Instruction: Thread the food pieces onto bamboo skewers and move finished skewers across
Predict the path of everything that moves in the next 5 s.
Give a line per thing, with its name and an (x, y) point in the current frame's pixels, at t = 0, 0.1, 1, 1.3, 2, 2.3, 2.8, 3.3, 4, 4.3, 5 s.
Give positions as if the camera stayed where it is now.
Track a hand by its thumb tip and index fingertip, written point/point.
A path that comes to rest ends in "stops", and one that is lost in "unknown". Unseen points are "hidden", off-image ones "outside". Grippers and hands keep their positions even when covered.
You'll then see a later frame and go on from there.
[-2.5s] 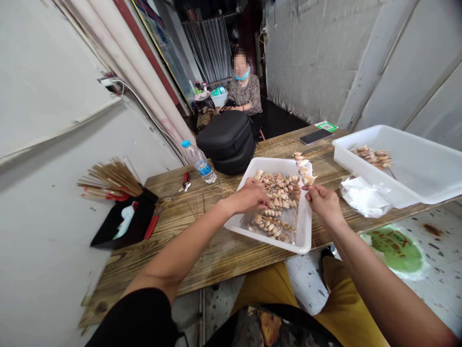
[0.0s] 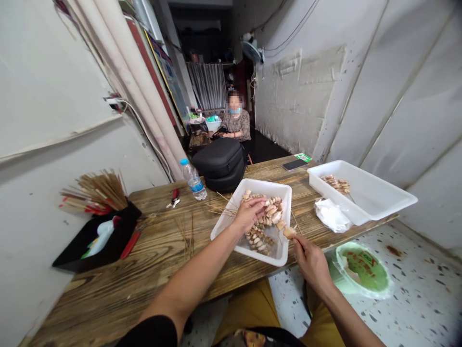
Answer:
left hand: (267, 203)/(267, 199) (266, 203)/(266, 199) (266, 205)/(265, 198) (266, 203)/(264, 199) (265, 204)/(259, 204) (263, 203)/(257, 205) (264, 204)/(261, 202) (264, 204)/(263, 201) (265, 205)/(262, 202) (265, 206)/(263, 204) (261, 196)/(266, 199)
right hand: (295, 240)/(289, 238) (295, 241)/(289, 240) (294, 240)/(288, 239) (293, 239)/(288, 239) (293, 241)/(288, 242) (293, 241)/(288, 244) (293, 241)/(289, 242) (293, 241)/(288, 242) (293, 240)/(289, 247) (293, 240)/(289, 248) (293, 236)/(289, 242)

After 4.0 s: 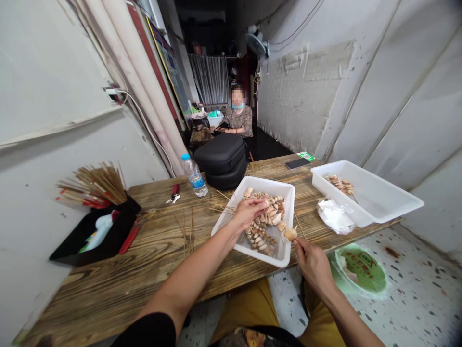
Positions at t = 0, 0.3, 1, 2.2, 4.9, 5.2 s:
bamboo skewer loaded with pale meat pieces: (286, 229) (286, 229) (287, 227) (279, 219) hidden hidden
left hand: (268, 204)/(266, 202) (268, 205)/(266, 203) (264, 195)/(269, 198) (267, 199)/(271, 200) (268, 216)/(273, 209) unknown
right hand: (296, 241)/(291, 248) (296, 241)/(292, 248) (296, 237)/(291, 242) (291, 232)/(286, 238) (334, 166)/(332, 168) unknown

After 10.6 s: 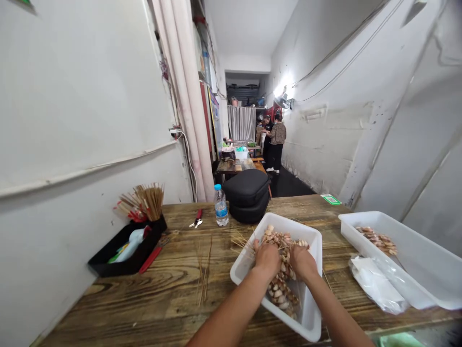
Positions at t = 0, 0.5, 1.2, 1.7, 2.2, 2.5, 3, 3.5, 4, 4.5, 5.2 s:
bamboo skewer with a few meat pieces: hidden hidden hidden hidden (288, 233) (310, 227) (319, 227) (321, 236) (320, 236) (319, 235) (316, 234)
left hand: (279, 254)/(278, 256) (277, 245)/(281, 243) (279, 247)/(284, 244) (282, 249)/(289, 242) (283, 248)/(290, 237) (279, 249)/(286, 245) (273, 251)/(277, 252) (273, 252)/(273, 259) (272, 248)/(271, 251) (272, 244)/(274, 247) (282, 265)/(282, 266)
right hand: (295, 253)/(293, 255) (290, 243)/(290, 247) (285, 245)/(286, 250) (287, 243)/(286, 246) (287, 242)/(285, 246) (304, 234)/(300, 235) (318, 231)/(314, 234) (321, 233)/(319, 235) (318, 231)/(317, 235) (313, 234)/(313, 236) (311, 232)/(310, 236)

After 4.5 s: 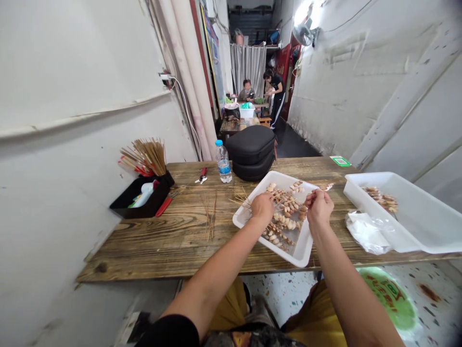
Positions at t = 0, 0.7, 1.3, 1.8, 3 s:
bamboo skewer with a few meat pieces: (321, 192) (318, 191) (323, 190) (308, 189) hidden
left hand: (272, 199)/(274, 201) (280, 216)/(280, 217) (273, 212)/(272, 216) (269, 196)/(271, 197) (270, 202)/(274, 202)
right hand: (315, 191)/(314, 192) (313, 189)/(312, 193) (314, 191)/(311, 192) (302, 192)/(300, 196) (289, 209)/(289, 208)

